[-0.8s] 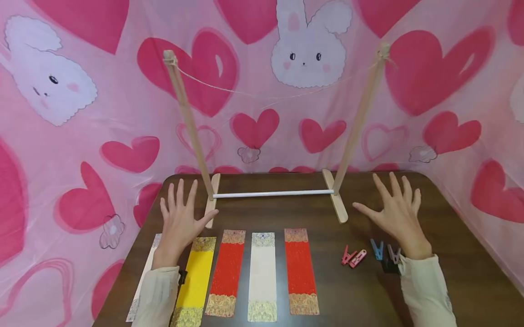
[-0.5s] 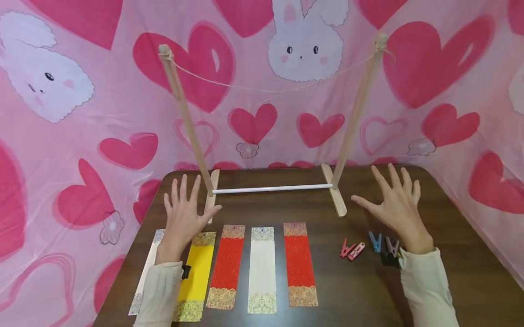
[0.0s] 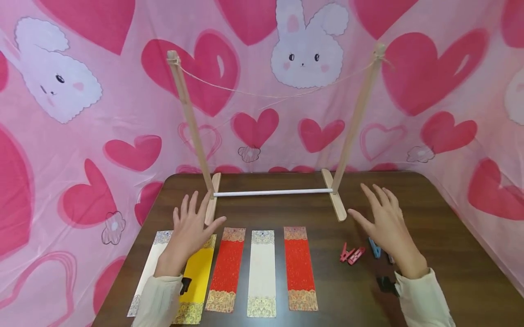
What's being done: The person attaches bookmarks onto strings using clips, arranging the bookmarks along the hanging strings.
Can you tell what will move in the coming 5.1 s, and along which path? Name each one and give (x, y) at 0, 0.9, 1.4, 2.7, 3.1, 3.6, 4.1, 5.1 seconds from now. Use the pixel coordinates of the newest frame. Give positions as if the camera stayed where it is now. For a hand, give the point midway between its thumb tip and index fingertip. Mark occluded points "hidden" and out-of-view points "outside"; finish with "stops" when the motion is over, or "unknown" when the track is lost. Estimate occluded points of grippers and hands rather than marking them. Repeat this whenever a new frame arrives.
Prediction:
white bookmark with patterned ends: (150, 272) (150, 272) (161, 273) (152, 247) (159, 243) (163, 244) (169, 246) (161, 213)
red plastic clip: (356, 255) (356, 255) (355, 255) (351, 254) (348, 245) (347, 247) (352, 232) (361, 188)
left hand: (215, 206) (162, 246) (158, 262) (145, 234) (149, 230) (152, 230) (162, 227) (159, 196)
right hand: (358, 200) (356, 246) (358, 255) (357, 262) (352, 254) (356, 246) (355, 238) (369, 189)

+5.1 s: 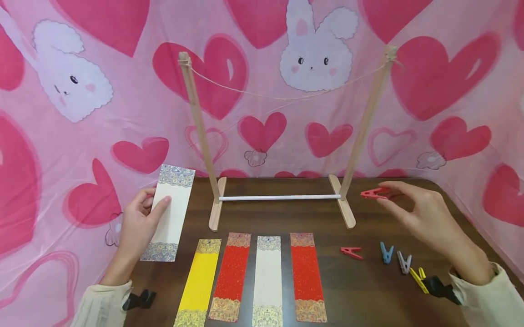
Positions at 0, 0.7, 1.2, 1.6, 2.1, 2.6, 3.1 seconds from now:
white bookmark with patterned ends: (169, 213) (172, 188) (181, 167) (195, 150) (203, 137) (207, 130) (198, 122)
red plastic clip: (375, 193) (361, 148) (326, 132) (296, 108) (274, 85) (241, 70) (214, 64)
left hand: (165, 197) (169, 171) (177, 149) (191, 134) (199, 121) (203, 113) (192, 104)
right hand: (383, 195) (369, 149) (333, 133) (302, 106) (278, 81) (244, 62) (215, 51)

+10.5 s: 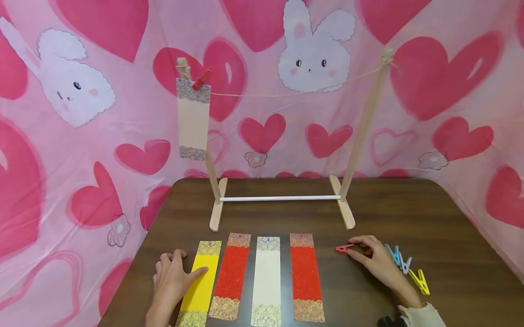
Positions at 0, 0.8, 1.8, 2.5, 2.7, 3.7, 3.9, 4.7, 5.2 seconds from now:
yellow bookmark with gold ends: (200, 283) (196, 282) (194, 286) (184, 262) (191, 253) (206, 195) (213, 183) (216, 158) (219, 146)
red plastic clip: (346, 249) (345, 249) (344, 249) (347, 245) (350, 240) (326, 180) (318, 166) (271, 109) (241, 89)
left hand: (194, 265) (192, 280) (194, 287) (178, 252) (185, 245) (202, 190) (207, 178) (211, 150) (212, 140)
right hand: (350, 248) (350, 250) (351, 250) (356, 247) (357, 244) (336, 176) (326, 163) (277, 101) (242, 76)

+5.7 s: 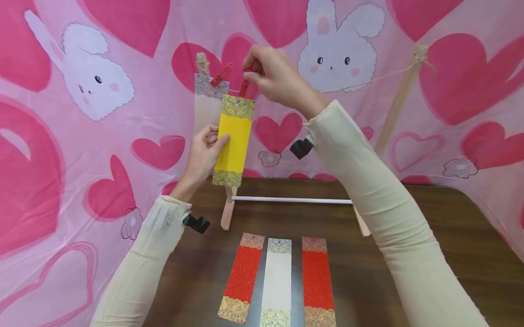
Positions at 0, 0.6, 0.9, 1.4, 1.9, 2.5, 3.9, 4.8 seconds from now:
red plastic clip: (245, 85) (240, 100) (239, 106) (238, 102) stops
left hand: (227, 133) (227, 137) (225, 143) (215, 162) (213, 187) (219, 210) (245, 268) (237, 269)
right hand: (243, 71) (236, 89) (236, 92) (265, 113) (297, 146) (316, 185) (406, 265) (401, 267)

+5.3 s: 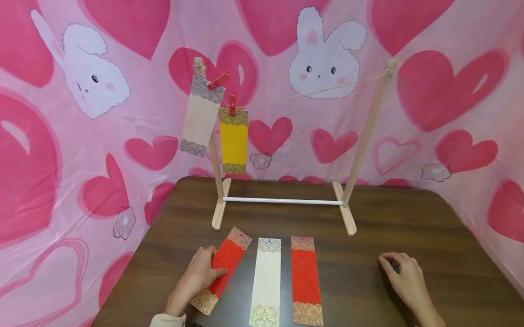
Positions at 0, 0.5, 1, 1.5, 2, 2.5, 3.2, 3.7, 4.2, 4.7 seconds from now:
red bookmark with gold ends: (224, 269) (220, 251) (230, 251) (229, 249) (231, 251) (232, 236) (238, 193) (248, 177) (260, 168) (267, 157)
blue plastic clip: (394, 265) (389, 257) (394, 260) (396, 257) (395, 257) (382, 246) (362, 200) (355, 179) (343, 159) (321, 130)
left hand: (220, 268) (215, 248) (225, 248) (225, 247) (228, 247) (228, 235) (235, 191) (244, 174) (254, 169) (260, 158)
right hand: (383, 261) (390, 256) (397, 256) (401, 251) (400, 251) (385, 237) (364, 197) (359, 177) (343, 156) (321, 119)

